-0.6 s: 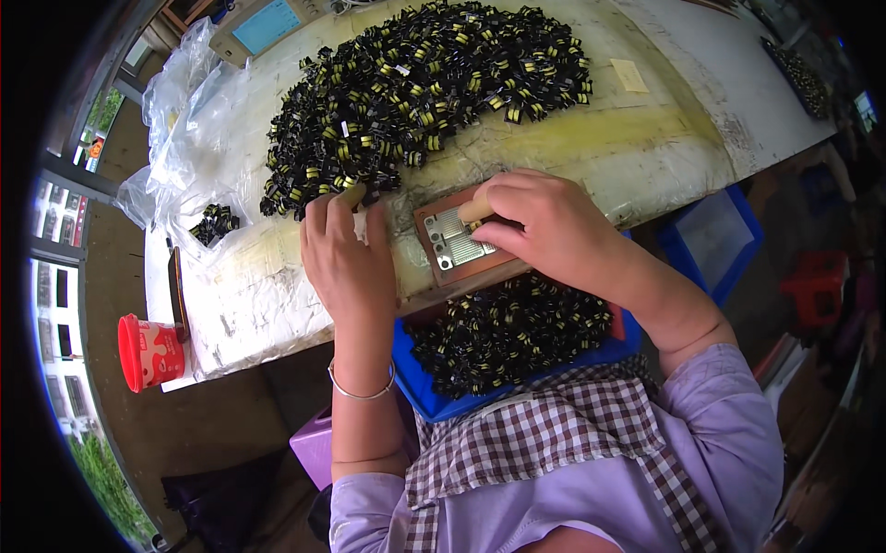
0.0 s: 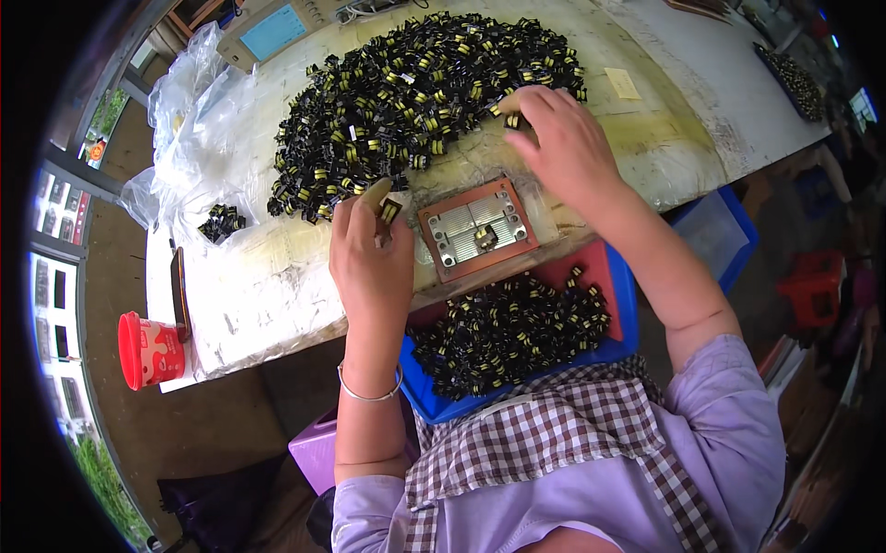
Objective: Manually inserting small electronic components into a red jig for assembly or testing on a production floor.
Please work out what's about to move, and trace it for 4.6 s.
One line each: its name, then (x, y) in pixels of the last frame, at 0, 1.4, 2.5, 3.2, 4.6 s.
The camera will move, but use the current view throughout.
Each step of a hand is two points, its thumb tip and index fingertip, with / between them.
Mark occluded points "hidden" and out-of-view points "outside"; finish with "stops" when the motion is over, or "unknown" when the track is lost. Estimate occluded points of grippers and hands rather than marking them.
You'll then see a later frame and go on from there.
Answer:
small black and yellow component: (515, 122) (471, 226) hidden hidden hidden
small black and yellow component: hidden (392, 181) (483, 232) (483, 247) hidden
small black and yellow component: hidden hidden (476, 188) (476, 224) hidden
left hand: (396, 220)/(386, 197) (402, 184)/(387, 178) (455, 232)/(450, 216) (410, 215)/(399, 202) (428, 187)/(413, 175)
right hand: (500, 136)/(510, 121) (477, 234)/(478, 213) (485, 187)/(480, 166) (485, 226)/(478, 210) (486, 196)/(478, 170)

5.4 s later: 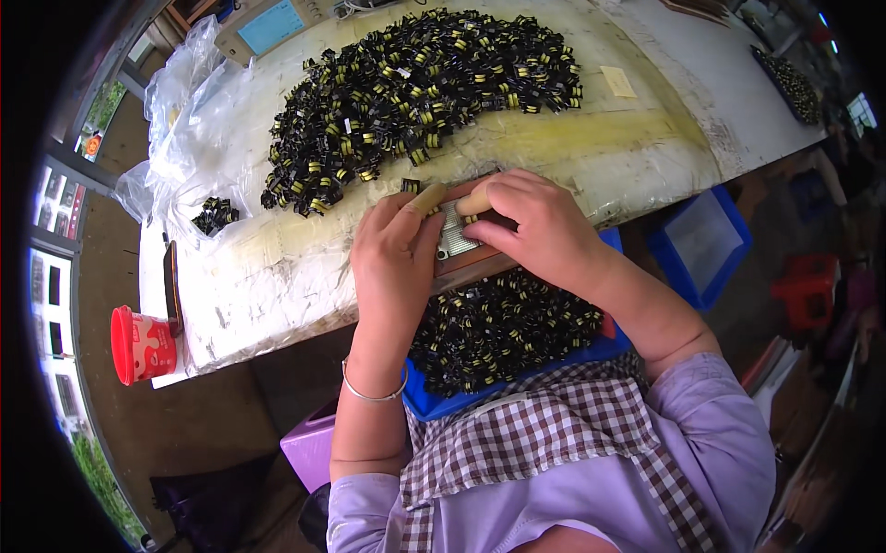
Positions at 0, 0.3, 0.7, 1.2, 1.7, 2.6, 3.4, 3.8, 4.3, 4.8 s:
small black and yellow component: (471, 218) (469, 218) (502, 228) hidden hidden hidden hidden hidden hidden hidden
small black and yellow component: (432, 212) (429, 209) (476, 218) (498, 260) hidden hidden hidden hidden hidden hidden
small black and yellow component: (411, 185) (411, 185) (411, 185) (410, 188) (446, 211) (472, 216) hidden hidden hidden hidden
small black and yellow component: hidden hidden (536, 106) (502, 186) (482, 197) (485, 185) (466, 220) (466, 218) hidden hidden
small black and yellow component: hidden hidden (421, 161) (421, 161) (421, 161) (421, 161) (425, 170) (430, 208) (473, 225) hidden
small black and yellow component: hidden hidden hidden hidden hidden hidden hidden hidden (530, 111) (483, 172)
left hand: (436, 217)/(433, 190) (435, 216)/(432, 189) (473, 223)/(473, 201) (417, 191)/(405, 166) (447, 218)/(435, 203) (473, 225)/(466, 206) (428, 179)/(414, 165) (437, 207)/(423, 198) (478, 224)/(469, 207) (460, 130)/(452, 104)
right hand: (472, 229)/(473, 208) (472, 224)/(475, 203) (530, 115)/(543, 105) (501, 195)/(494, 175) (491, 203)/(481, 182) (492, 192)/(492, 171) (477, 227)/(475, 208) (476, 224)/(474, 204) (508, 115)/(521, 101) (483, 180)/(475, 156)

